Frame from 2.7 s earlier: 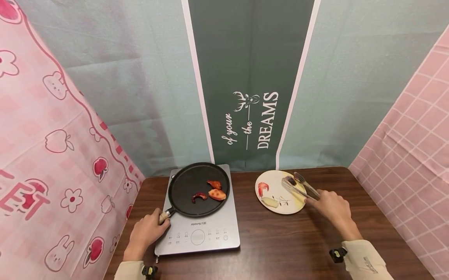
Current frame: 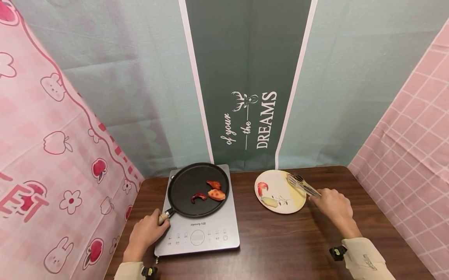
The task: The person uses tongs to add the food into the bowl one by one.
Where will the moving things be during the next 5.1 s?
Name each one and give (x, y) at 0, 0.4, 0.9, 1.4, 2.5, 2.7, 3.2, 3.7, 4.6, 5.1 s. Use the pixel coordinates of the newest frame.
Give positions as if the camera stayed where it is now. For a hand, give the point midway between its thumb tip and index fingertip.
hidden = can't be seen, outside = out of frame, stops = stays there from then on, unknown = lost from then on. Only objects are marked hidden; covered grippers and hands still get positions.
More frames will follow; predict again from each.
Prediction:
metal tongs: (305, 187) (305, 187) (305, 186) (305, 183) (303, 179) (303, 178) (300, 176) (296, 173) (289, 171) (282, 170)
dark-skinned fish piece: (293, 178) (293, 178) (292, 178) (290, 173) (287, 169) (286, 168) (282, 166) (278, 163) (269, 160) (263, 160)
right hand: (320, 198) (320, 199) (320, 197) (320, 194) (318, 188) (316, 187) (314, 185) (311, 183) (304, 180) (297, 178)

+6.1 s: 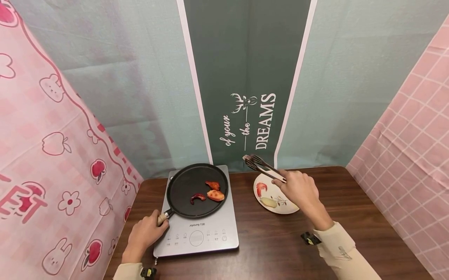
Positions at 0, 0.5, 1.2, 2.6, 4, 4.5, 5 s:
metal tongs: (267, 169) (259, 169) (251, 170) (231, 174) (217, 180) (215, 182) (212, 185)
dark-skinned fish piece: (248, 159) (240, 160) (232, 161) (212, 168) (200, 177) (198, 180) (197, 183)
right hand: (282, 181) (274, 179) (265, 178) (244, 183) (232, 187) (230, 189) (227, 190)

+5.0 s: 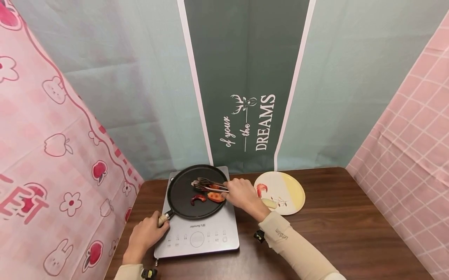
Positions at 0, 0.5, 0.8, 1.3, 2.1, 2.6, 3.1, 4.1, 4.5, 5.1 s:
metal tongs: (213, 186) (213, 186) (213, 187) (212, 188) (213, 188) (216, 185) (222, 183) (235, 183) (244, 181) (259, 179)
right hand: (228, 191) (227, 192) (228, 192) (228, 194) (230, 196) (232, 193) (236, 192) (251, 191) (258, 188) (272, 187)

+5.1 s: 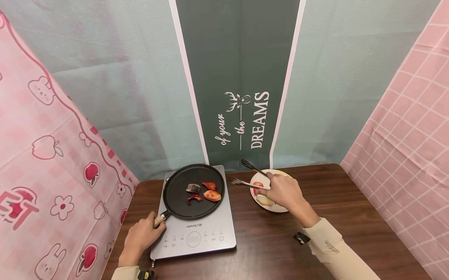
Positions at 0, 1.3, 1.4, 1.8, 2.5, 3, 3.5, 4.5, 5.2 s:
metal tongs: (255, 177) (268, 186) (268, 186) (268, 191) (269, 193) (270, 193) stops
right hand: (268, 185) (281, 196) (282, 197) (282, 202) (284, 206) (285, 206) (286, 206) (289, 206) (290, 207)

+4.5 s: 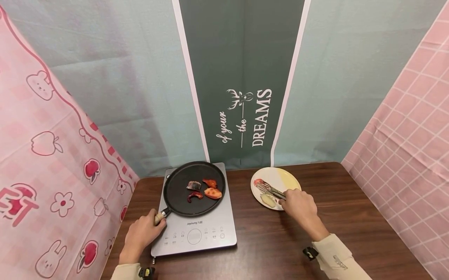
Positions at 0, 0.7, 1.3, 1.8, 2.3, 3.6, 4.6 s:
metal tongs: (273, 191) (273, 193) (274, 192) (275, 190) (276, 186) (269, 175) (256, 173)
red and white shrimp: (259, 183) (259, 184) (259, 184) (259, 181) (260, 177) (252, 165) (238, 163)
right hand: (290, 204) (291, 206) (291, 205) (292, 203) (293, 199) (286, 187) (272, 185)

